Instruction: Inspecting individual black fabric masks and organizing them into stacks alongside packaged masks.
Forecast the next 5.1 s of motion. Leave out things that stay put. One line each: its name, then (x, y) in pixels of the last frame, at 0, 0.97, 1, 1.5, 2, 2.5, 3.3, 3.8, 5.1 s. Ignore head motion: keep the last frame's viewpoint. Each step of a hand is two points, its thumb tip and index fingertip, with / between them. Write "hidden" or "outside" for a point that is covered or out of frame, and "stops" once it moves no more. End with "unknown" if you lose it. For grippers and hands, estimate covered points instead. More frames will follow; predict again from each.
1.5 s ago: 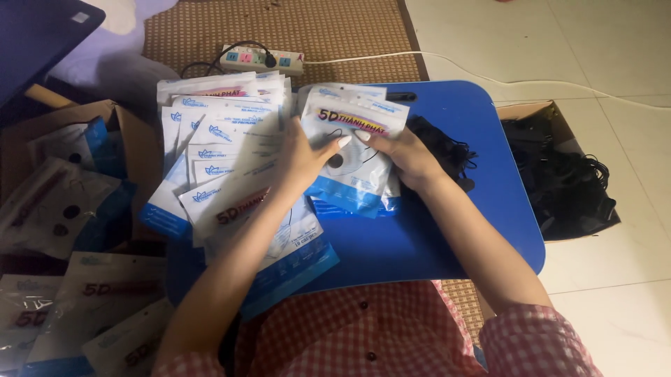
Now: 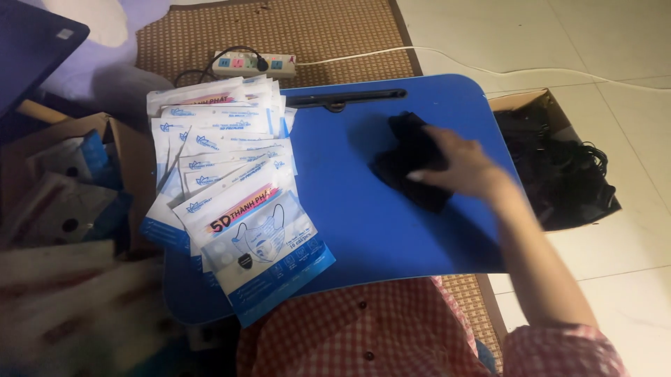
stack of packaged masks: (73, 304) (129, 267) stops
small stack of black masks: (411, 165) (361, 195) stops
large bunch of black masks: (540, 147) (540, 147) (540, 147) (537, 132) (575, 123) (574, 55) (458, 143) stops
black fabric mask: hidden hidden hidden hidden hidden hidden (463, 99) (354, 123) (308, 129)
left hand: (46, 240)/(33, 200) (332, 142)/(343, 140) (332, 142)/(343, 140) (332, 145)/(343, 143) (328, 145)/(342, 142) (328, 146)/(341, 142) (328, 143)/(335, 130) (332, 157)/(332, 141) (300, 132)/(301, 116)
right hand: (416, 178)/(427, 128) (500, 163)/(534, 134) (497, 167)/(529, 133) (510, 162)/(538, 131) (587, 152)/(626, 117) (570, 111)/(609, 45) (474, 79)/(468, 78) (393, 100)/(387, 100) (345, 150)/(355, 110)

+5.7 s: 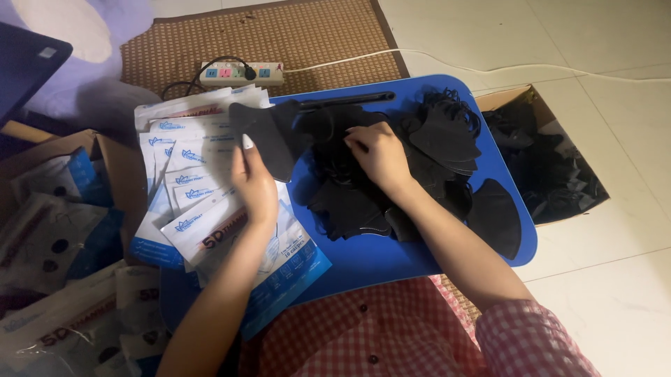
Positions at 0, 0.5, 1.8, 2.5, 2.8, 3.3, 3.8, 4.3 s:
black fabric mask: (268, 136) (270, 138) (282, 139) (256, 128) (257, 128) (259, 132) (270, 135) (272, 141)
black fabric mask: hidden (335, 130) (311, 139) (292, 133) (294, 135) (292, 139) (291, 144) (286, 148)
black fabric mask: hidden hidden hidden (339, 128) (339, 128) (362, 106) (331, 134) (299, 147)
left hand: (250, 143)/(256, 137) (249, 142)/(252, 133) (280, 137)/(288, 124) (273, 139)/(267, 128) (275, 141)/(272, 128) (275, 142)/(271, 128) (282, 148)/(281, 138) (297, 148)/(293, 146)
right hand: (349, 145)/(349, 139) (340, 161)/(335, 127) (348, 136)/(348, 136) (343, 165)/(344, 127) (347, 155)/(344, 132) (391, 109)/(381, 112) (356, 128)/(354, 128) (338, 145)/(341, 127)

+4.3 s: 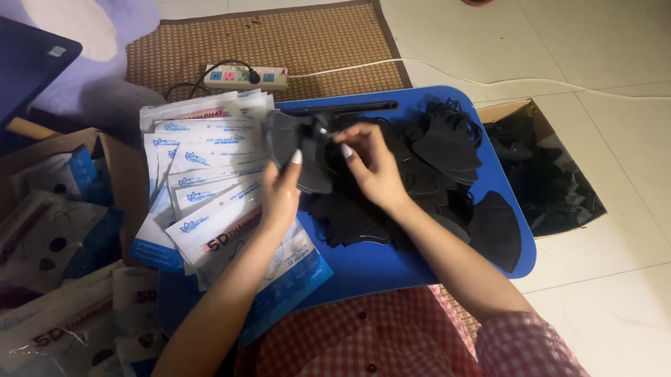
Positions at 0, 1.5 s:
right hand: (343, 150)/(347, 133) (349, 165)/(347, 158)

